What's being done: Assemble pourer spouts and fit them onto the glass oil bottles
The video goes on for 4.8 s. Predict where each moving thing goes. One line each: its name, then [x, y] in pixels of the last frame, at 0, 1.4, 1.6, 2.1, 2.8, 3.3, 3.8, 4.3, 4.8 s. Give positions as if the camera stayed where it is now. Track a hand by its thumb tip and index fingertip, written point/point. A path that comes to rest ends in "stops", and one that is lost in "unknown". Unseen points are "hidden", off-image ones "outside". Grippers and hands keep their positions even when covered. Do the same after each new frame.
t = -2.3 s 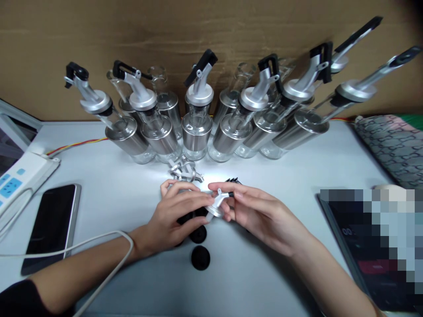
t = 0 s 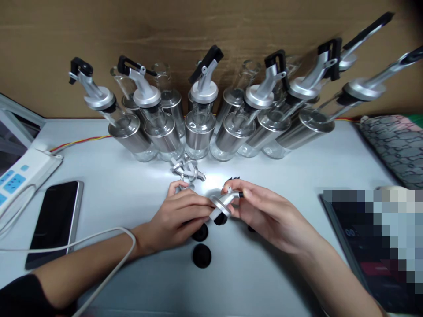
silver pourer spout body: [223, 202] [225, 189] [225, 189] [225, 191] [225, 203] [224, 207] [222, 209] [221, 211] [218, 207]
black ribbed rubber stopper: [220, 217] [213, 206] [212, 207] [211, 205] [212, 213] [212, 215] [210, 216] [210, 216] [210, 212]
left hand: [207, 214]/[213, 218] [205, 212]/[207, 207] [204, 213]/[206, 206] [203, 211]/[205, 205] [205, 220]/[204, 188] [206, 227]/[223, 199] [206, 224]/[220, 201] [207, 223]/[217, 205] [200, 216]/[214, 199]
right hand: [240, 187]/[227, 192] [243, 178]/[231, 179] [242, 178]/[231, 179] [244, 179]/[231, 183] [240, 191]/[226, 193] [236, 195]/[229, 201] [236, 198]/[231, 203] [233, 199]/[231, 205] [220, 196]/[213, 203]

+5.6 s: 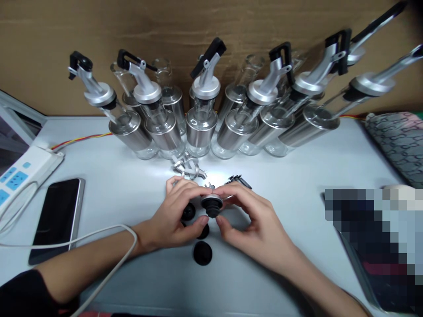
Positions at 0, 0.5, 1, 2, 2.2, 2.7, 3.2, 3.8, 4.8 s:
silver pourer spout body: [212, 196] [209, 196] [210, 198] [208, 203] [206, 205] [206, 201] [211, 201] [205, 204] [204, 203]
black ribbed rubber stopper: [212, 207] [210, 210] [211, 211] [208, 216] [207, 218] [207, 214] [210, 216] [201, 213] [195, 209]
left hand: [208, 215]/[212, 196] [201, 216]/[204, 197] [203, 215]/[206, 202] [203, 222]/[200, 214] [202, 224]/[195, 219] [203, 217]/[199, 211] [212, 226]/[222, 205] [207, 217]/[213, 203] [195, 212]/[208, 188]
right hand: [218, 217]/[212, 198] [217, 218]/[211, 200] [219, 218]/[211, 203] [220, 224]/[215, 211] [219, 226]/[215, 217] [216, 218]/[212, 206] [217, 211]/[212, 211] [210, 219]/[231, 240] [234, 194]/[234, 198]

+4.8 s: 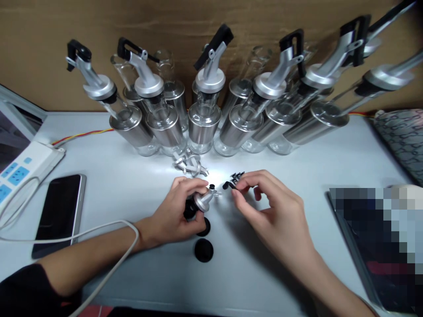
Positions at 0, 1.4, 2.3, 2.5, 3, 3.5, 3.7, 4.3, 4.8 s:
black spout lever: [230, 185] [221, 183] [215, 189] [215, 191] [212, 193] [209, 192] [208, 192] [208, 192] [213, 187]
left hand: [196, 209]/[209, 185] [199, 208]/[212, 177] [199, 211]/[219, 181] [197, 212]/[219, 184] [197, 213]/[213, 187] [198, 213]/[209, 186] [197, 213]/[209, 186] [199, 215]/[208, 185] [204, 211]/[213, 175]
right hand: [236, 191]/[236, 196] [227, 196]/[226, 193] [220, 202]/[218, 200] [219, 200]/[217, 203] [217, 203]/[207, 203] [217, 208]/[199, 200] [214, 209]/[200, 197] [215, 205]/[207, 198] [218, 202]/[214, 199]

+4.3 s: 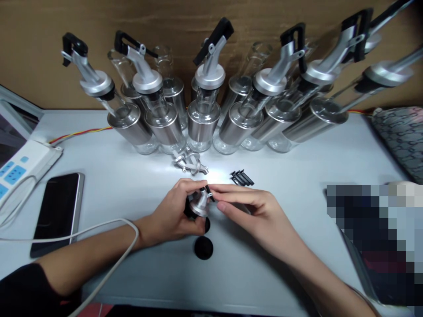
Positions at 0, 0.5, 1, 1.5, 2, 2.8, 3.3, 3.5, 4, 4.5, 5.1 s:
black spout lever: [208, 190] [214, 185] [216, 193] [216, 192] [215, 191] [220, 192] [213, 188] [213, 188] [217, 193] [216, 190] [214, 187]
left hand: [199, 213]/[209, 183] [204, 209]/[213, 173] [203, 211]/[220, 181] [204, 210]/[221, 175] [201, 209]/[221, 177] [199, 215]/[224, 184] [202, 211]/[214, 182] [204, 211]/[214, 183] [199, 216]/[218, 189] [199, 215]/[215, 187] [205, 213]/[217, 177]
right hand: [215, 203]/[207, 195] [218, 199]/[215, 197] [217, 208]/[218, 203] [216, 206]/[221, 208] [213, 206]/[220, 210] [210, 207]/[220, 210] [214, 204]/[218, 206] [214, 204]/[218, 207] [216, 203]/[222, 210] [215, 201]/[216, 202] [217, 195]/[212, 194]

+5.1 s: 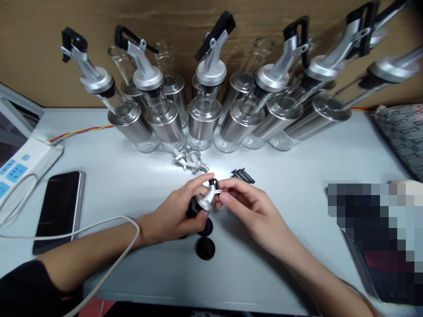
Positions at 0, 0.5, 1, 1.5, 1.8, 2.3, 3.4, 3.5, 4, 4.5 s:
silver pourer spout body: [207, 198] [218, 200] [216, 212] [213, 211] [212, 211] [210, 220] [209, 206] [208, 207] [210, 208] [222, 182]
black ribbed rubber stopper: [197, 207] [215, 214] [216, 223] hidden hidden hidden hidden hidden hidden [224, 197]
black spout lever: [215, 185] [221, 185] [214, 195] [213, 197] [211, 198] [207, 206] [212, 200] [211, 202] [214, 188] [217, 170]
left hand: [206, 211]/[218, 175] [207, 207]/[221, 184] [204, 196]/[203, 199] [200, 197]/[200, 204] [201, 199]/[197, 207] [202, 200]/[200, 207] [209, 198]/[212, 198] [209, 199]/[213, 199] [209, 199]/[199, 204] [201, 199]/[207, 187]
right hand: [218, 193]/[213, 192] [223, 188]/[213, 188] [220, 196]/[208, 197] [218, 205]/[205, 196] [217, 207]/[204, 200] [220, 208]/[204, 202] [208, 207]/[206, 197] [205, 211]/[206, 199] [211, 202]/[206, 199] [219, 183]/[235, 182]

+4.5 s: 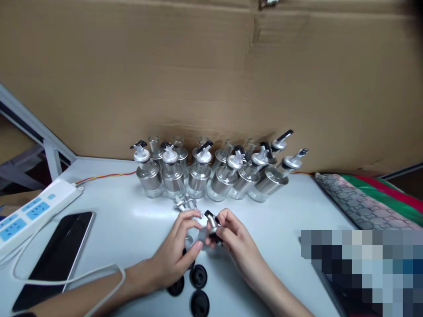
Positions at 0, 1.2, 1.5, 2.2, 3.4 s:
silver pourer spout body: [213, 225] [345, 155] outside hidden [225, 182]
black ribbed rubber stopper: [215, 238] hidden hidden hidden [219, 189]
black spout lever: [210, 216] [341, 71] hidden [231, 191] [239, 169]
glass oil bottle with steel sleeve: [243, 161] [278, 118] hidden [207, 232] [207, 241]
left hand: [198, 242]/[203, 231] [197, 236]/[202, 231] [199, 244]/[197, 216] [208, 265]/[217, 253] [203, 266]/[215, 264]
right hand: [211, 225]/[223, 226] [287, 97]/[291, 89] [420, 46]/[402, 35] [204, 189]/[203, 189] [231, 167]/[227, 181]

